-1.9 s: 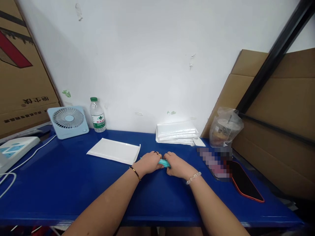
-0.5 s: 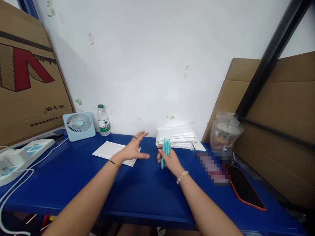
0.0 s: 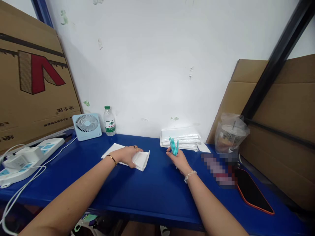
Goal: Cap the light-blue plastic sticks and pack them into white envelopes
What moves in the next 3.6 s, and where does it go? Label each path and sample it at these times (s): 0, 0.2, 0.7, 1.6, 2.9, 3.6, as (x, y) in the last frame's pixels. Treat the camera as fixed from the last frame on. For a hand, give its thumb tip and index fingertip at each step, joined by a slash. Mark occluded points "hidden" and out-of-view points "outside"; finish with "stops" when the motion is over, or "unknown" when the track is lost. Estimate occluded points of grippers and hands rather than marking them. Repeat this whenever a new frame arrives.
white padded envelope: (127, 157) (132, 162) (139, 160) (140, 156) (147, 153) (150, 197)
bunch of light-blue sticks: (166, 154) (164, 154) (165, 157) (163, 143) hidden hidden
left hand: (135, 167)/(144, 152) (144, 171)/(150, 156) (150, 164)/(154, 152) (151, 161)/(149, 136) (149, 154)/(153, 150) (148, 223)/(152, 211)

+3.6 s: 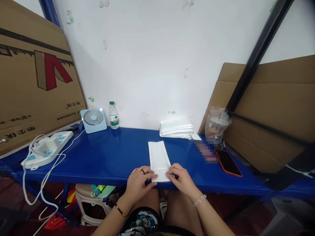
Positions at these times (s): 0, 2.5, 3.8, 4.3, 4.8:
white padded envelope: (159, 161) (143, 130) stops
white padded envelope: (176, 125) (176, 125) (153, 126) (141, 126) (144, 122)
bunch of light-blue sticks: hidden hidden (168, 143) (166, 141) (163, 148)
left hand: (156, 184)/(158, 177) (161, 138)/(162, 138) (158, 122)/(154, 118) (141, 120)/(137, 119) (150, 122)/(145, 117)
right hand: (168, 176)/(167, 178) (193, 120)/(195, 121) (167, 137)/(164, 140) (172, 136)/(173, 144) (168, 139)/(169, 142)

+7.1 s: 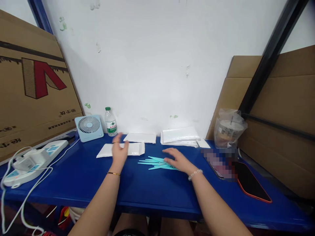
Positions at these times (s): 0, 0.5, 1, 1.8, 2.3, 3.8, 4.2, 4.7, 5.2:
bunch of light-blue sticks: (157, 163) (166, 164) (163, 167) (161, 170) stops
left hand: (129, 142)/(122, 135) (172, 171)/(171, 159) (161, 173)/(162, 160) (160, 154)/(159, 155) (162, 161)/(160, 160) (159, 159)/(160, 154) (160, 166)/(158, 164) (153, 159)/(153, 158) (159, 162)/(158, 164)
right hand: (167, 159)/(164, 151) (182, 152)/(175, 152) (176, 173)/(169, 160) (173, 157)/(174, 157) (171, 163)/(172, 161) (176, 157)/(176, 154) (170, 168)/(172, 166) (176, 160)/(177, 158) (174, 163)/(177, 161)

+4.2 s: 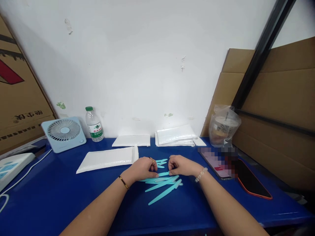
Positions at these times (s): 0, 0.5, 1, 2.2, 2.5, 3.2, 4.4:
light-blue plastic stick: (165, 192) (165, 192) (165, 192) (165, 192) (165, 192) (165, 192) (157, 165)
left hand: (158, 176)/(156, 172) (150, 167)/(149, 166) (158, 171)/(155, 173) (154, 179)/(151, 179) (155, 170)/(152, 170) (157, 174)/(154, 174) (161, 165)/(157, 167)
right hand: (170, 176)/(171, 172) (176, 166)/(177, 163) (175, 170)/(177, 167) (165, 179)/(166, 175) (170, 168)/(173, 169) (174, 173)/(174, 173) (172, 159)/(170, 158)

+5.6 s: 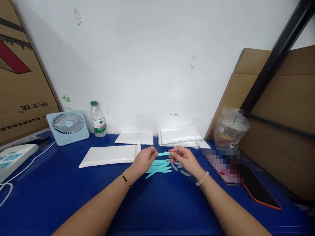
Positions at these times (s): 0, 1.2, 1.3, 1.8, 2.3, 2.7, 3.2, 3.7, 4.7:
light-blue plastic stick: hidden (167, 172) (165, 166) (164, 156) hidden hidden hidden hidden hidden
left hand: (158, 152)/(157, 156) (162, 168)/(159, 170) (161, 165)/(158, 168) (160, 156)/(157, 160) (161, 167)/(160, 162) (159, 163)/(157, 165) (159, 161)/(157, 163) (167, 186)/(162, 178) (160, 166)/(156, 166)
right hand: (171, 153)/(169, 153) (179, 152)/(178, 151) (179, 151)/(178, 151) (175, 150)/(176, 155) (177, 161)/(177, 162) (177, 162)/(177, 161) (172, 162)/(171, 161) (180, 168)/(181, 167) (177, 164)/(177, 165)

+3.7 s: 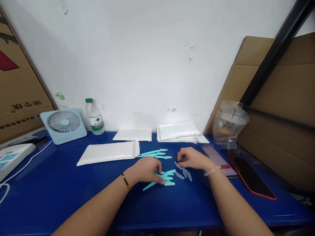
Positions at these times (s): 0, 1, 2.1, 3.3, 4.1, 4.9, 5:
clear plastic cap: hidden hidden (179, 156) (179, 156) (172, 149) hidden hidden
left hand: (165, 181)/(160, 174) (158, 162)/(154, 163) (159, 165)/(156, 166) (158, 166)/(157, 160) (157, 153)/(155, 158) (160, 167)/(158, 161) (159, 174)/(157, 170)
right hand: (178, 164)/(179, 162) (175, 160)/(174, 161) (182, 154)/(181, 154) (181, 155)/(175, 153) (176, 148)/(174, 149) (176, 171)/(177, 167) (179, 177)/(179, 173)

